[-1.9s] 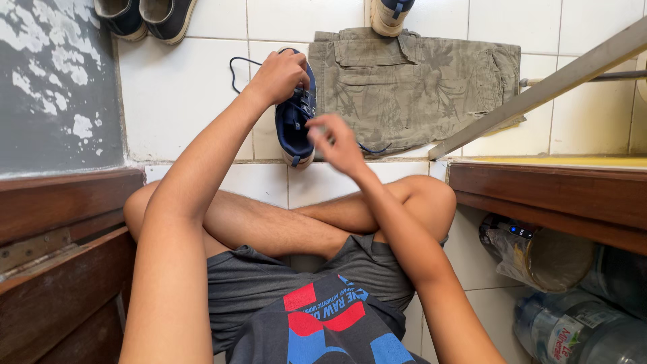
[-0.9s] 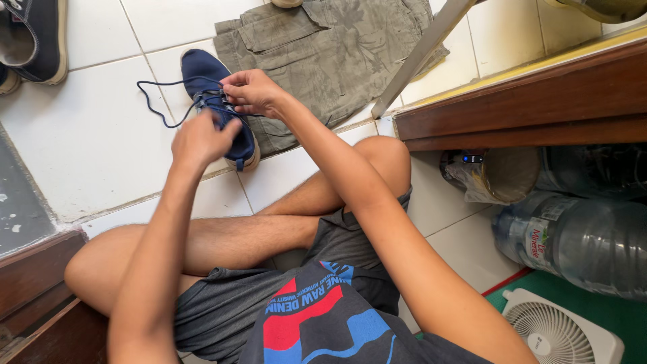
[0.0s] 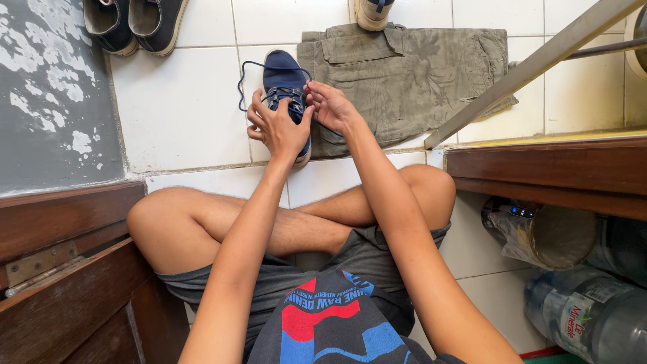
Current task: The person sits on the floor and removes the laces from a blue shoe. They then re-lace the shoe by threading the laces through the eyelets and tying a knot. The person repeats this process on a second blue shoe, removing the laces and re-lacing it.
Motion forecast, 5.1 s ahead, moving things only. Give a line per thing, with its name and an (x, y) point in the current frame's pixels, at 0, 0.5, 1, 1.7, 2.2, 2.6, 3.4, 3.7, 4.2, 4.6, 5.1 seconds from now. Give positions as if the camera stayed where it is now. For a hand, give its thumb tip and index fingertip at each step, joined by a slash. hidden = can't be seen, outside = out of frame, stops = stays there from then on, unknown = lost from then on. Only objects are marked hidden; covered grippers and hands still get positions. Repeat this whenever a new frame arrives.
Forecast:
left hand: (311, 110)/(291, 104) (307, 113)/(296, 102) (306, 113)/(296, 101) (307, 116)/(296, 101) (307, 116)/(295, 101) (307, 116)/(296, 101) (308, 116)/(297, 102) (307, 115)/(294, 106) (298, 104)/(296, 110) (299, 106)/(295, 110) (284, 122)/(267, 120)
right hand: (312, 82)/(308, 85) (312, 84)/(309, 84) (312, 87)/(310, 85) (300, 83)/(302, 80) (298, 83)/(299, 83) (299, 84)/(301, 82) (295, 90)/(298, 84) (297, 87)/(297, 88) (299, 91)/(301, 93) (306, 107)/(305, 94) (301, 117)/(301, 112)

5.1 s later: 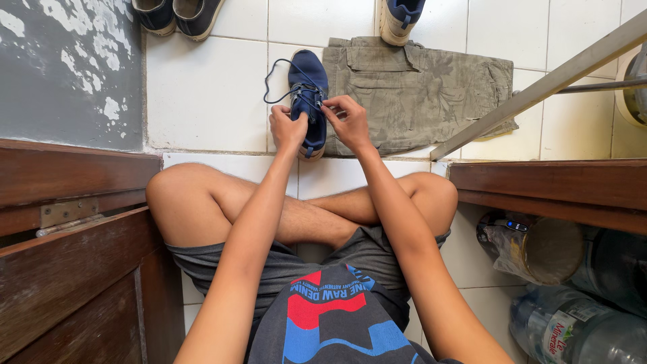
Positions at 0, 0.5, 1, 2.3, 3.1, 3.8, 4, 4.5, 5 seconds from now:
navy blue sneaker: (308, 103) (309, 104) (309, 104) (309, 105) (318, 91) (313, 86) (310, 85) (315, 85) (322, 89)
navy blue shoelace: (308, 95) (315, 99) (323, 100) (323, 103) (320, 99) (323, 105) (328, 108) (327, 109) (322, 97)
left hand: (304, 114)/(286, 110) (298, 105)/(290, 104) (297, 106)/(289, 104) (297, 107)/(288, 105) (304, 109)/(295, 89) (298, 108)/(297, 85) (295, 105)/(298, 86) (295, 105)/(303, 87) (307, 110)/(300, 93)
right hand: (323, 108)/(324, 103) (356, 120)/(359, 117) (434, 99)/(429, 102) (367, 134)/(369, 132) (333, 106)/(338, 95) (338, 118)/(341, 119) (343, 122)/(347, 119) (350, 124)/(348, 118) (326, 108)/(332, 99)

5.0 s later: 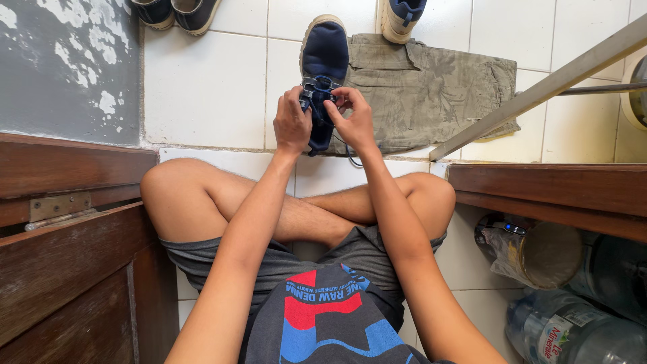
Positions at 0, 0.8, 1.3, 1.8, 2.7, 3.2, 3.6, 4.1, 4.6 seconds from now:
navy blue sneaker: (322, 84) (320, 84) (310, 96) (310, 97) (311, 99) (304, 94) (304, 94) (304, 94) (306, 99)
navy blue shoelace: (322, 91) (327, 91) (324, 97) (326, 101) (335, 96) (338, 92) (343, 89) (344, 79) (345, 83)
left hand: (306, 105)/(300, 87) (304, 104)/(299, 90) (300, 100)/(294, 85) (297, 96)/(287, 91) (305, 108)/(299, 98) (358, 132)/(355, 134) (349, 150)/(359, 140) (365, 135)/(364, 134) (318, 96)/(323, 77)
right hand: (326, 103)/(333, 94) (338, 100)/(341, 97) (340, 110)/(349, 97) (347, 121)/(350, 118) (433, 86)/(423, 77) (423, 87)/(413, 82) (419, 80)/(413, 71) (426, 76)/(418, 68) (390, 106)/(390, 93)

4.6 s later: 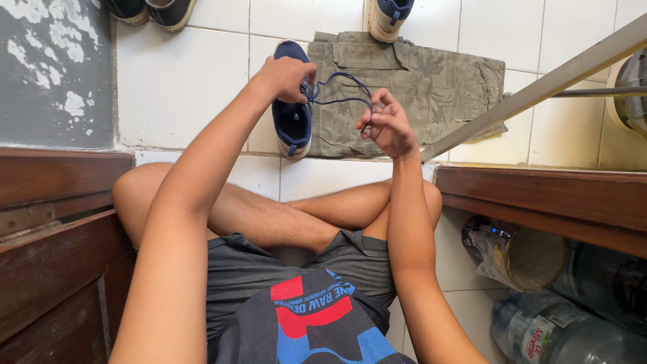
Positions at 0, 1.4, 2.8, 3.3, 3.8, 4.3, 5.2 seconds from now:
navy blue shoelace: (329, 91) (328, 78) (295, 54) stops
left hand: (303, 101)/(308, 81) (305, 71)/(326, 61) (287, 105)/(291, 87) (292, 93)/(293, 80) (289, 89)/(290, 73) (280, 95)/(284, 76) (285, 106)/(282, 75)
right hand: (375, 116)/(376, 102) (368, 154)/(362, 149) (300, 101)/(307, 78) (302, 101)/(303, 80) (307, 97)/(299, 78) (309, 99)/(301, 82) (314, 109)/(328, 76)

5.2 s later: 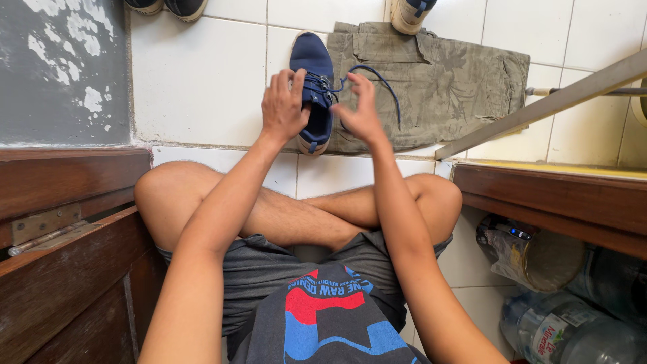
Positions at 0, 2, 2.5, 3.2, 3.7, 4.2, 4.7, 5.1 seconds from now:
navy blue sneaker: (313, 93) (311, 75) (311, 75) (310, 77) (310, 77) (309, 78) stops
navy blue shoelace: (334, 86) (333, 40) (328, 50) (330, 55) (330, 55) (325, 57) (326, 64) (333, 62)
left hand: (303, 104)/(302, 73) (334, 95)/(322, 87) (331, 95)/(321, 92) (332, 97)/(323, 93) (332, 98)/(324, 94) (331, 96)/(324, 93) (329, 95)/(324, 98) (330, 114)/(324, 117)
right hand: (333, 107)/(349, 74) outside (333, 76)/(330, 77) (329, 74)/(335, 61) (327, 78)/(333, 55) (325, 74)/(331, 62) (326, 80)/(329, 68) (342, 105)/(345, 84)

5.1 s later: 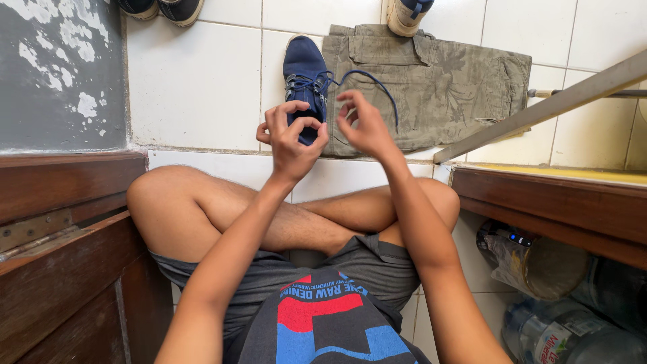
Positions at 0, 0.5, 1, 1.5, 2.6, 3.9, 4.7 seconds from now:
navy blue sneaker: (305, 91) (305, 91) (306, 105) (313, 82) (332, 89) stops
navy blue shoelace: (321, 85) (318, 101) (321, 112) (327, 99) (338, 102) stops
left hand: (324, 129)/(318, 133) (315, 163)/(308, 155) (299, 125)/(276, 108) (296, 117)/(288, 91) (299, 125)/(302, 91) stops
right hand: (337, 118)/(340, 98) (327, 169)/(324, 160) (354, 189)/(354, 183) (333, 203)/(329, 198) (366, 98)/(363, 104) (360, 111)/(353, 115) (337, 134)/(344, 138)

